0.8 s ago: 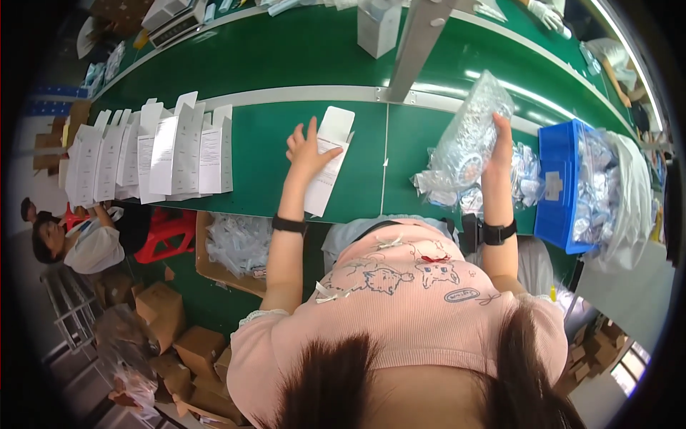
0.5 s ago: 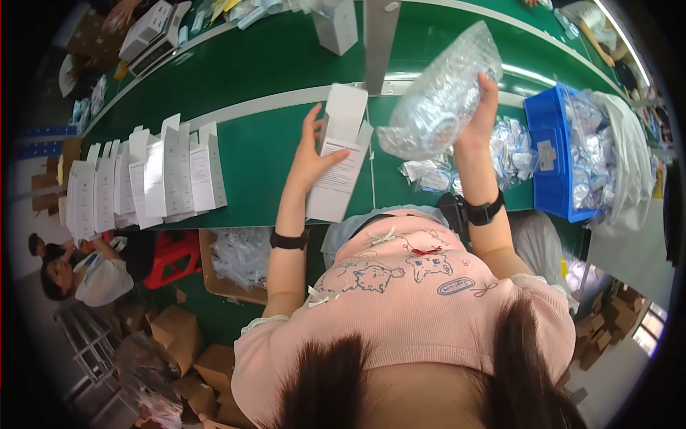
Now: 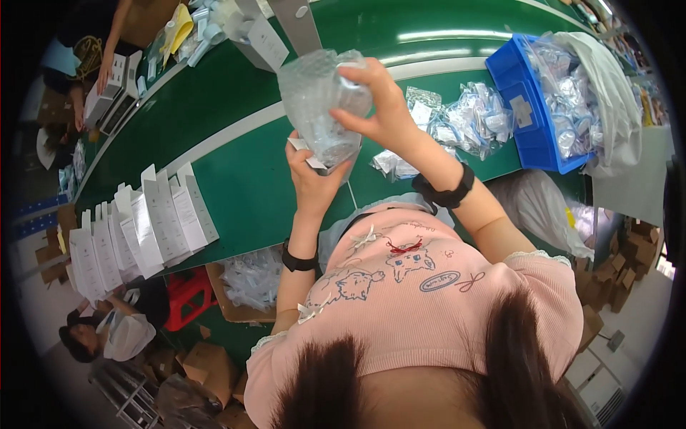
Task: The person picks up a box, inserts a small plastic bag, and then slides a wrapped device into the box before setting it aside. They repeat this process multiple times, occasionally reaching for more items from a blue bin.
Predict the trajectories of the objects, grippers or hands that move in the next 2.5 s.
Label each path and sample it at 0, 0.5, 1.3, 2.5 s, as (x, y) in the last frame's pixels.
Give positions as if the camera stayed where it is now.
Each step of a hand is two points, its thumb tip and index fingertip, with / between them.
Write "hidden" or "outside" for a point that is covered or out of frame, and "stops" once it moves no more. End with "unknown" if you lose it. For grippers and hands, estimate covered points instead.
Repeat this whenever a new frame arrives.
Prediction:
white cardboard box: (320, 161) (304, 126) (303, 136) (373, 77)
bubble-wrapped device: (324, 105) (309, 128) hidden hidden
left hand: (348, 163)/(307, 147) (328, 148)/(286, 142) (297, 139)/(289, 141) (171, 230)/(145, 214)
right hand: (346, 103)/(354, 68) (399, 102)/(397, 81) (322, 154)/(318, 146) (369, 100)/(381, 66)

